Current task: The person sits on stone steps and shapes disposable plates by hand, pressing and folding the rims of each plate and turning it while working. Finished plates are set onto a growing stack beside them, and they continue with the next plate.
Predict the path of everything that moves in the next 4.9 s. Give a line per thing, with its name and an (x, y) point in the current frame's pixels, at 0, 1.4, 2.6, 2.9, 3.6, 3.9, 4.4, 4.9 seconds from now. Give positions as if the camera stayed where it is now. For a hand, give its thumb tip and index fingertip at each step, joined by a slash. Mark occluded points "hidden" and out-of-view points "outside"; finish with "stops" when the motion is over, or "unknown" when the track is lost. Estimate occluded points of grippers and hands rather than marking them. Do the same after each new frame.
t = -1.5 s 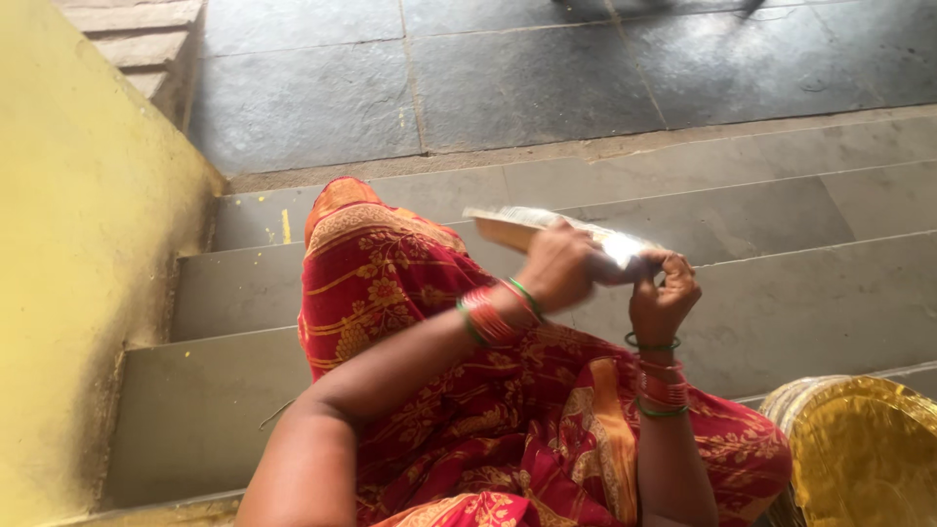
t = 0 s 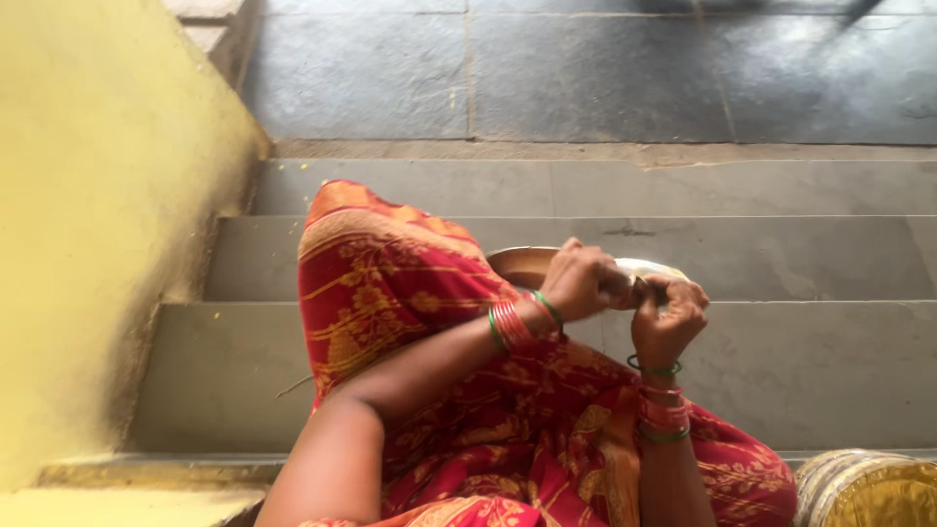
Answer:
foil-lined brown paper plate: (589, 274) (565, 286) (600, 301) (586, 306) (567, 294) (563, 280) (586, 291) (578, 284)
left hand: (607, 290)/(615, 285) (596, 297)/(606, 298) (585, 286)/(590, 285) (588, 291)/(597, 285) (588, 288)/(594, 286) (597, 295)/(603, 296) (589, 288)/(597, 280) (592, 295)/(605, 295)
right hand: (645, 283)/(647, 280) (643, 286)/(641, 282) (609, 298)/(608, 296) (622, 304)/(615, 306) (623, 298)/(613, 301) (638, 285)/(640, 282) (636, 294)/(630, 289) (630, 294)/(628, 289)

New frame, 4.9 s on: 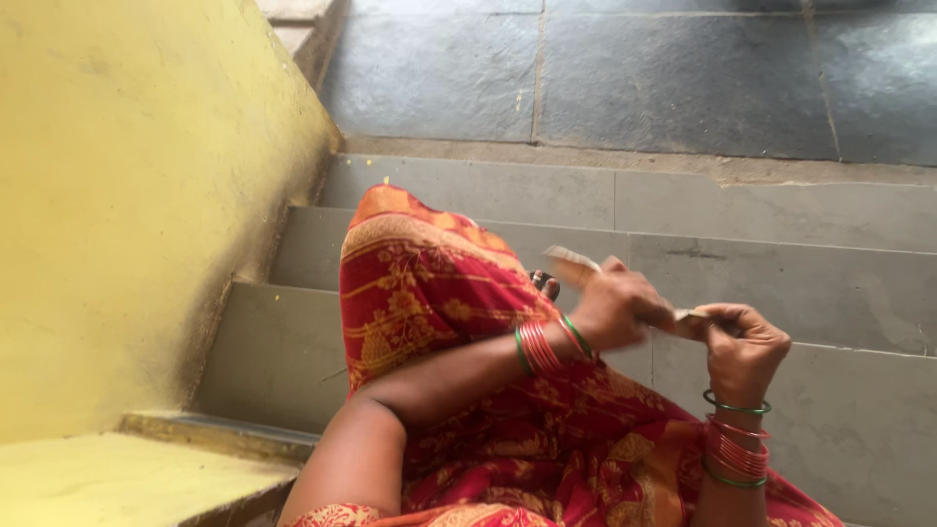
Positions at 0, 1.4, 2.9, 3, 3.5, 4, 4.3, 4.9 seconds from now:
foil-lined brown paper plate: (637, 300) (627, 297) (656, 318) (648, 312) (636, 302) (638, 311) (643, 304) (651, 318)
left hand: (651, 313)/(666, 314) (648, 309)/(655, 314) (647, 302)/(657, 299) (651, 310)/(664, 306) (656, 325)/(660, 318) (646, 310)/(658, 303) stops
right hand: (695, 316)/(692, 310) (695, 311)/(682, 311) (675, 322)/(671, 319) (695, 315)/(684, 309) (692, 316)/(686, 313) (703, 309)/(699, 305) (717, 311)/(716, 308) (687, 317)/(688, 318)

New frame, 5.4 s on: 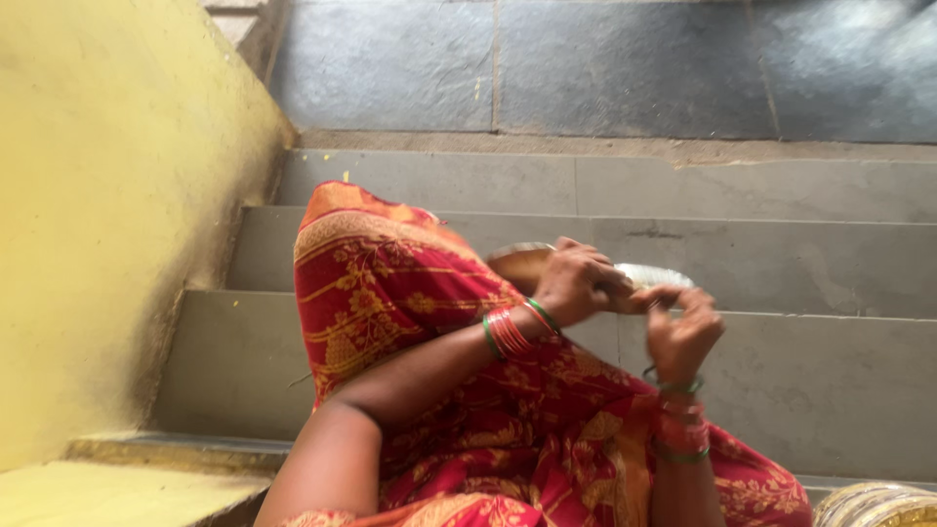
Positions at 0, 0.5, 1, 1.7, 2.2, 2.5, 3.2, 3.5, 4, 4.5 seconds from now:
foil-lined brown paper plate: (593, 278) (606, 294) (606, 298) (619, 299) (594, 289) (599, 287) (603, 298) (598, 276) (626, 303) (598, 289)
left hand: (611, 294)/(624, 286) (603, 273)/(616, 267) (609, 290)/(619, 284) (601, 281)/(612, 280) (611, 303)/(619, 302) (599, 279)/(614, 269) (595, 279)/(610, 275) (611, 287)/(622, 282) (602, 286)/(613, 280) (592, 266)/(603, 262)
right hand: (654, 286)/(646, 290) (657, 286)/(663, 282) (667, 294)/(660, 289) (636, 298)/(629, 297) (654, 285)/(653, 282) (673, 284)/(672, 285) (637, 298)/(645, 294) (650, 297)/(652, 291) (631, 297)/(634, 295) (658, 290)/(656, 289)

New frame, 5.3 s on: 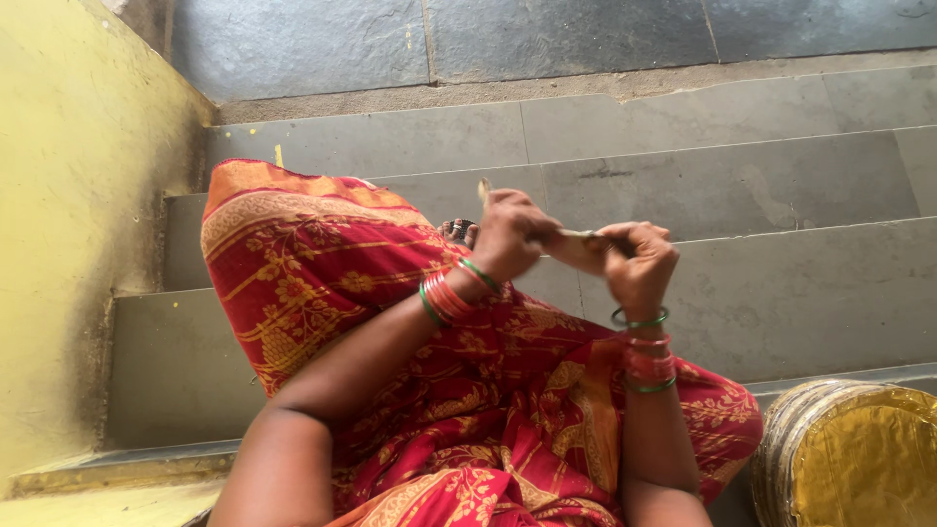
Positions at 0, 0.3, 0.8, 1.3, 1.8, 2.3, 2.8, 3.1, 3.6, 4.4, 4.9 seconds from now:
foil-lined brown paper plate: (561, 243) (572, 238) (537, 228) (557, 231) (548, 243) (560, 233) (527, 233) (554, 219) (541, 234) (577, 230) (547, 232)
left hand: (550, 240)/(564, 236) (554, 233)/(560, 230) (552, 245)/(565, 244) (559, 228)/(562, 208) (547, 232)/(560, 226) (552, 239)/(567, 236) (562, 241)/(571, 239) (552, 219)/(562, 209) (551, 228)/(563, 224) (558, 236)/(567, 232) (545, 218)/(553, 210)
right hand: (603, 237)/(600, 233) (585, 250)/(576, 249) (601, 231)/(604, 227) (616, 230)/(614, 227) (592, 236)/(591, 233) (587, 239)/(581, 235) (597, 225)/(597, 223) (612, 221)/(613, 221) (593, 232)/(593, 227) (591, 238)/(586, 230) (611, 226)/(612, 224)

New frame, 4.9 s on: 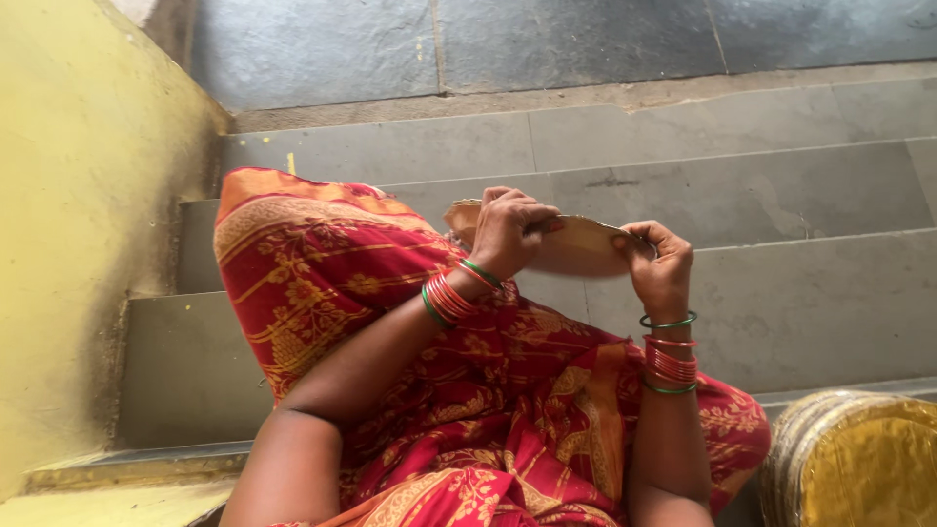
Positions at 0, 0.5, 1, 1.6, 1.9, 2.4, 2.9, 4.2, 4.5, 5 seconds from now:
left hand: (552, 226)/(559, 218) (552, 245)/(566, 240) (555, 242)/(565, 240) (552, 222)/(554, 214) (568, 253)/(576, 235) (553, 239)/(574, 229) (571, 249)/(576, 247) (550, 235)/(568, 226) (565, 246)/(578, 243) (556, 248)/(567, 246)
right hand: (618, 234)/(618, 233) (598, 244)/(606, 240) (580, 256)/(584, 255) (622, 242)/(624, 238) (611, 255)/(603, 243) (599, 247)/(605, 244) (607, 240)/(606, 236) (606, 242)/(608, 239) (611, 241)/(613, 234) (593, 251)/(590, 249)

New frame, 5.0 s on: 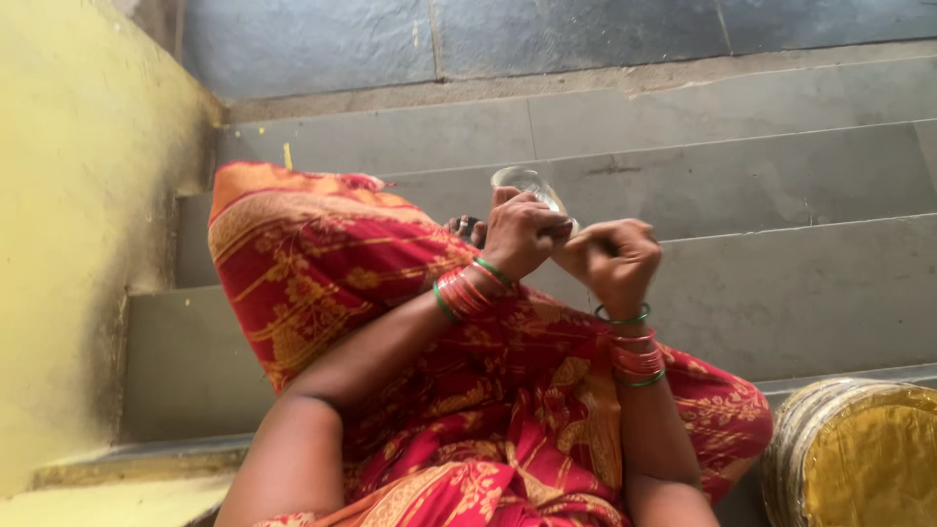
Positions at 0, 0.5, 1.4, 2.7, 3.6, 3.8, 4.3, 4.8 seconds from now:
foil-lined brown paper plate: (559, 234) (546, 237) (556, 251) (553, 232) (552, 242) (569, 242) (541, 241) (569, 245)
right hand: (594, 238)/(591, 237) (604, 223)/(608, 221) (589, 238)/(603, 236) (612, 233)/(612, 228) (602, 237)/(594, 231) (594, 232)/(587, 228) (606, 225)/(600, 221) (611, 224)/(610, 227)

